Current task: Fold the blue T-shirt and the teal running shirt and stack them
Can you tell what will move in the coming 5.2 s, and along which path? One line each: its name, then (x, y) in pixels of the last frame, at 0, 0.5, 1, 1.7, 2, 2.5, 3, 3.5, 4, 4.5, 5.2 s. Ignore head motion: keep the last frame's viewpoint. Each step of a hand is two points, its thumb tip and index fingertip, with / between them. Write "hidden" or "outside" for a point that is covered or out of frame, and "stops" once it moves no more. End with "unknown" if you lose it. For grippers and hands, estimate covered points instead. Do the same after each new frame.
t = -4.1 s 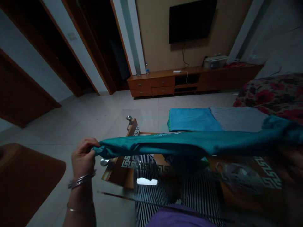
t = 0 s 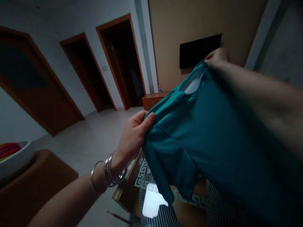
teal running shirt: (227, 148) (157, 167) (150, 165) (153, 166) (152, 166) (156, 162) (155, 162) (161, 168) (164, 169) (160, 166) (162, 169)
left hand: (157, 115)/(156, 122) (114, 162)/(116, 166) (94, 178)/(93, 179) (112, 166)/(112, 165) (108, 163)/(106, 165) (105, 168)/(102, 169) (93, 192)/(90, 193) (104, 169)/(104, 170) (108, 164)/(106, 161) (159, 182)/(162, 177) (225, 222)/(227, 222)
right hand: (204, 60)/(209, 62) (151, 124)/(152, 123) (134, 131)/(131, 129) (128, 139)/(127, 139) (125, 140)/(124, 138) (148, 128)/(151, 128) (152, 129)/(154, 128) (159, 129)/(159, 128) (202, 149)/(200, 148) (223, 153)/(219, 152) (199, 138)/(199, 138)

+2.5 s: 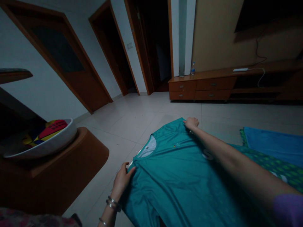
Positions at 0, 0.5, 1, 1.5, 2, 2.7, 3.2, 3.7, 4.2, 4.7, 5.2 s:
teal running shirt: (206, 180) (205, 181) (214, 191) (239, 213) (226, 201) (230, 209) (226, 205) (225, 203) (220, 199) (226, 205) (225, 206)
left hand: (135, 166)/(130, 164) (123, 194)/(119, 191) (133, 165)/(133, 166) (136, 160)/(134, 155) outside/(231, 224) outside outside outside outside unknown
right hand: (184, 121)/(187, 121) (187, 122)/(190, 121) (209, 126)/(205, 125) outside outside outside/(299, 158) outside outside outside/(297, 151) outside outside

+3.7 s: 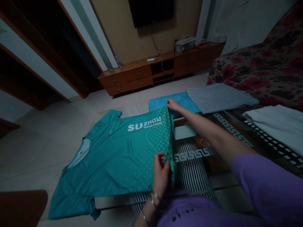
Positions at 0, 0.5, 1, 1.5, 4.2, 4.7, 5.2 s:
teal running shirt: (125, 154) (124, 154) (124, 155) (131, 156) (148, 151) (149, 151) (147, 154)
left hand: (167, 161)/(165, 156) (163, 160)/(167, 154) (174, 171)/(178, 174) (205, 188)/(203, 189) (97, 136)/(93, 133) (55, 214)/(59, 212) (75, 207)/(68, 215)
right hand: (168, 105)/(166, 105) (164, 109)/(162, 108) (166, 104)/(164, 103) (169, 105)/(167, 104) (172, 125)/(167, 121) unknown

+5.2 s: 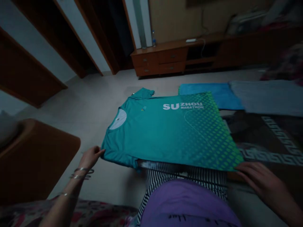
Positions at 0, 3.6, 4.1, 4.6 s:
teal running shirt: (168, 132) (164, 122) (171, 124) (167, 125)
left hand: (105, 151)/(100, 154) (123, 96)/(121, 98) (127, 100)/(126, 102) (124, 102)/(123, 104)
right hand: (242, 178)/(234, 171) (206, 97)/(207, 98) (206, 99)/(209, 101) (169, 104)/(166, 104)

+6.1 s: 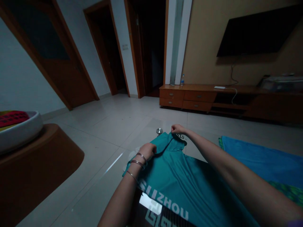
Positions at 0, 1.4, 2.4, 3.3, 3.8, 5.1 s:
teal running shirt: (204, 192) (206, 195) (196, 192) (194, 182) (197, 186) (206, 187)
left hand: (153, 153)/(156, 153) (160, 162)/(160, 163) (145, 153)/(144, 155) (140, 158)/(138, 157) (133, 151)/(133, 146) (158, 157)/(157, 148)
right hand: (174, 134)/(172, 133) (181, 141)/(179, 139) (165, 132)/(166, 131) (167, 128)/(168, 128) (168, 125)/(169, 128) (175, 142)/(171, 141)

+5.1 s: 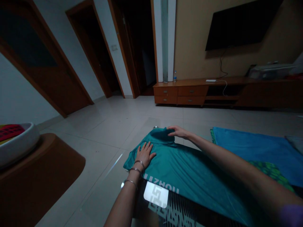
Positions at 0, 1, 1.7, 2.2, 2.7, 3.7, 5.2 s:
teal running shirt: (199, 173) (201, 176) (206, 178) (205, 176) (206, 177) (213, 181) (206, 176)
left hand: (155, 153)/(153, 145) (151, 155)/(149, 149) (140, 147)/(143, 140) (141, 145)/(143, 146) (164, 167)/(166, 164) (153, 147)/(151, 145) (143, 143)/(145, 140)
right hand: (169, 138)/(166, 137) (172, 144)/(171, 142) (180, 149)/(174, 148) (183, 150)/(180, 151) (178, 145)/(174, 141) (173, 152)/(169, 151) (175, 144)/(170, 142)

